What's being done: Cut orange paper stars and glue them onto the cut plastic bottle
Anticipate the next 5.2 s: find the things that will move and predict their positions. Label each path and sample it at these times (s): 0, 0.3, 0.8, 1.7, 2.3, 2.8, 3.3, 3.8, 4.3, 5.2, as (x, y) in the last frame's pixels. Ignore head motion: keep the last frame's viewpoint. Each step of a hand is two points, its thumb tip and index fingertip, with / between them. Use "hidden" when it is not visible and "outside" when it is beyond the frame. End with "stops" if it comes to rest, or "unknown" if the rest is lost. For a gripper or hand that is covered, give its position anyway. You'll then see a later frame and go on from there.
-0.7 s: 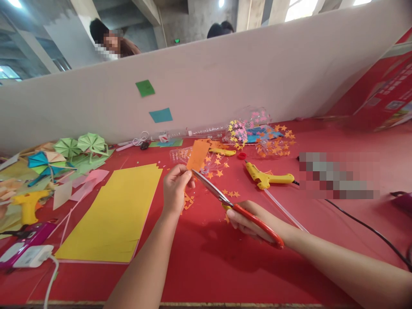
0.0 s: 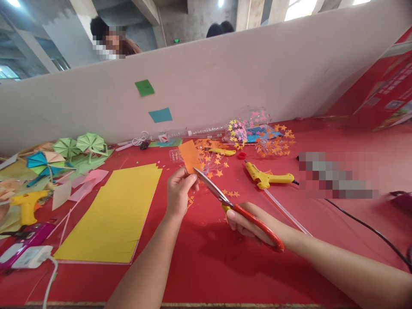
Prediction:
orange paper strip: (190, 157) (190, 157) (193, 156) (193, 163) (197, 162) (202, 164) (206, 163) (211, 175) stops
left hand: (195, 175)/(196, 180) (195, 175)/(196, 180) (192, 174)/(194, 179) (189, 177)/(193, 178) (187, 174)/(188, 181) (190, 177)/(195, 183) (194, 176)/(197, 184) (193, 172)/(196, 180) (191, 173)/(193, 184) (191, 174)/(193, 184)
right hand: (221, 210)/(238, 230) (221, 209)/(239, 231) (219, 215)/(240, 229) (221, 216)/(242, 228) (220, 220)/(243, 227) (220, 222)/(243, 228) (221, 212)/(239, 227) stops

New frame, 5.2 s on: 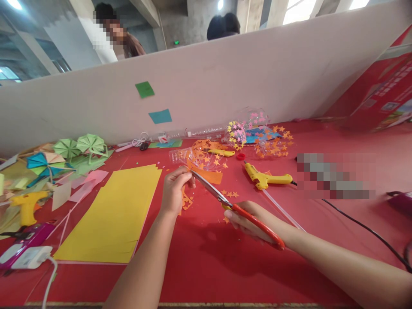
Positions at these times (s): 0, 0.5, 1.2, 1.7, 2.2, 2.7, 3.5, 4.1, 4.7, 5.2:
red-handled scissors: (232, 206) (232, 206) (231, 208) (231, 207) (233, 207) (234, 209) (232, 208) (233, 208) (232, 209) (244, 186)
orange paper strip: (208, 175) (208, 175) (206, 171) (204, 164) (203, 163) (206, 169) (204, 170) (200, 167) (204, 177) (223, 198)
left hand: (190, 174)/(192, 185) (190, 174)/(193, 184) (189, 175)/(190, 179) (189, 175)/(190, 184) (191, 176)/(191, 185) (189, 179)/(187, 187) (190, 178)/(189, 185) (192, 176)/(191, 185) (191, 177)/(191, 183) (208, 190)/(205, 198)
right hand: (218, 215)/(239, 228) (218, 215)/(240, 227) (219, 220)/(241, 226) (219, 217)/(239, 227) (223, 217)/(239, 230) (221, 218)/(239, 229) (218, 219)/(240, 230) (221, 215)/(240, 231) (218, 221)/(243, 230) (227, 202)/(244, 205)

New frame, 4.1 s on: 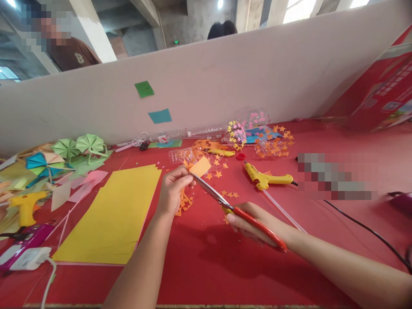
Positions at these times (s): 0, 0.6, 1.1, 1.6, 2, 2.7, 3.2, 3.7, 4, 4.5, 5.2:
red-handled scissors: (233, 209) (232, 210) (245, 187) (255, 183) (253, 186) (238, 198) (233, 208) stops
orange paper strip: (200, 167) (204, 177) (223, 199) (230, 192) (228, 193) (197, 176) (189, 175) stops
left hand: (191, 177)/(191, 186) (191, 177)/(190, 184) (208, 191)/(205, 199) (222, 211)/(221, 218) (225, 214)/(221, 217) (196, 176)/(198, 182) (187, 174)/(190, 178) stops
right hand: (221, 216)/(240, 232) (218, 222)/(243, 231) (227, 203)/(244, 206) (237, 197)/(249, 202) (233, 201)/(246, 204) (224, 210)/(242, 215) (221, 224)/(242, 225) (222, 218)/(237, 230) stops

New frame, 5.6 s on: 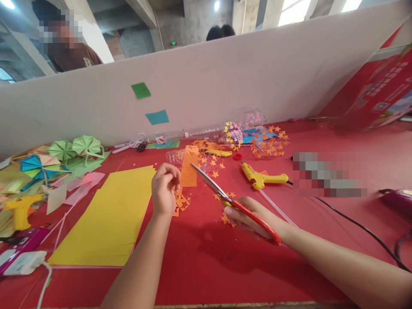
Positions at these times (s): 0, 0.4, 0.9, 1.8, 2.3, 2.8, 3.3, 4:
left hand: (173, 175)/(174, 178) (176, 169)/(175, 169) (172, 173)/(167, 174) (179, 167)/(176, 167) (184, 171)/(183, 175) (187, 172)/(187, 175) (189, 175)/(191, 175) (191, 174)/(194, 179)
right hand: (218, 210)/(236, 224) (218, 213)/(237, 224) (218, 213)/(236, 224) (217, 215)/(240, 223) (218, 218)/(240, 225) (219, 218)/(235, 228) (222, 215)/(235, 230) (221, 212)/(233, 234)

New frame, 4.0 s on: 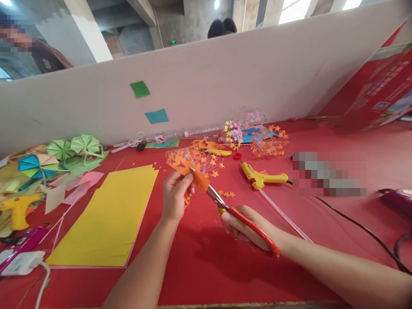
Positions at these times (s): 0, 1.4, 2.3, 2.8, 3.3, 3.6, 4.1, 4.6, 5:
orange paper strip: (191, 173) (186, 172) (187, 171) (188, 164) (181, 169) (180, 170) stops
left hand: (190, 174)/(193, 179) (182, 171)/(181, 177) (180, 168)/(181, 176) (192, 174)/(198, 186) (186, 169)/(191, 180) (185, 171)/(188, 182) (184, 172)/(186, 184) (180, 168)/(183, 179) (183, 171)/(183, 180)
right hand: (220, 212)/(232, 234) (218, 215)/(234, 231) (220, 213)/(237, 230) (218, 210)/(239, 224) (215, 219)/(236, 225) (215, 218)/(237, 228) (215, 221)/(238, 230) (214, 218)/(236, 227) (218, 223)/(242, 230)

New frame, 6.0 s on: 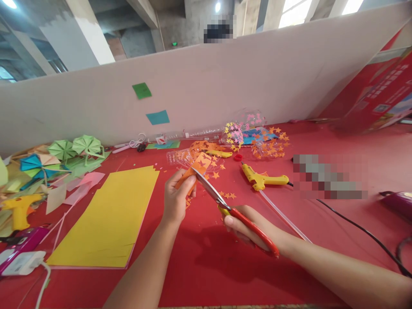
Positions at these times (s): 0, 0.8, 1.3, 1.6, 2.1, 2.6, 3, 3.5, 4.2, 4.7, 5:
orange paper strip: (187, 173) (189, 172) (183, 174) (179, 170) (176, 173) (175, 171) (177, 171) (177, 171) (178, 165) stops
left hand: (194, 176)/(192, 186) (194, 177)/(193, 185) (191, 175)/(188, 185) (184, 171)/(184, 177) (188, 171)/(192, 183) (187, 172)/(189, 184) (188, 175)/(190, 188) (188, 175)/(189, 188) (185, 173)/(185, 182) stops

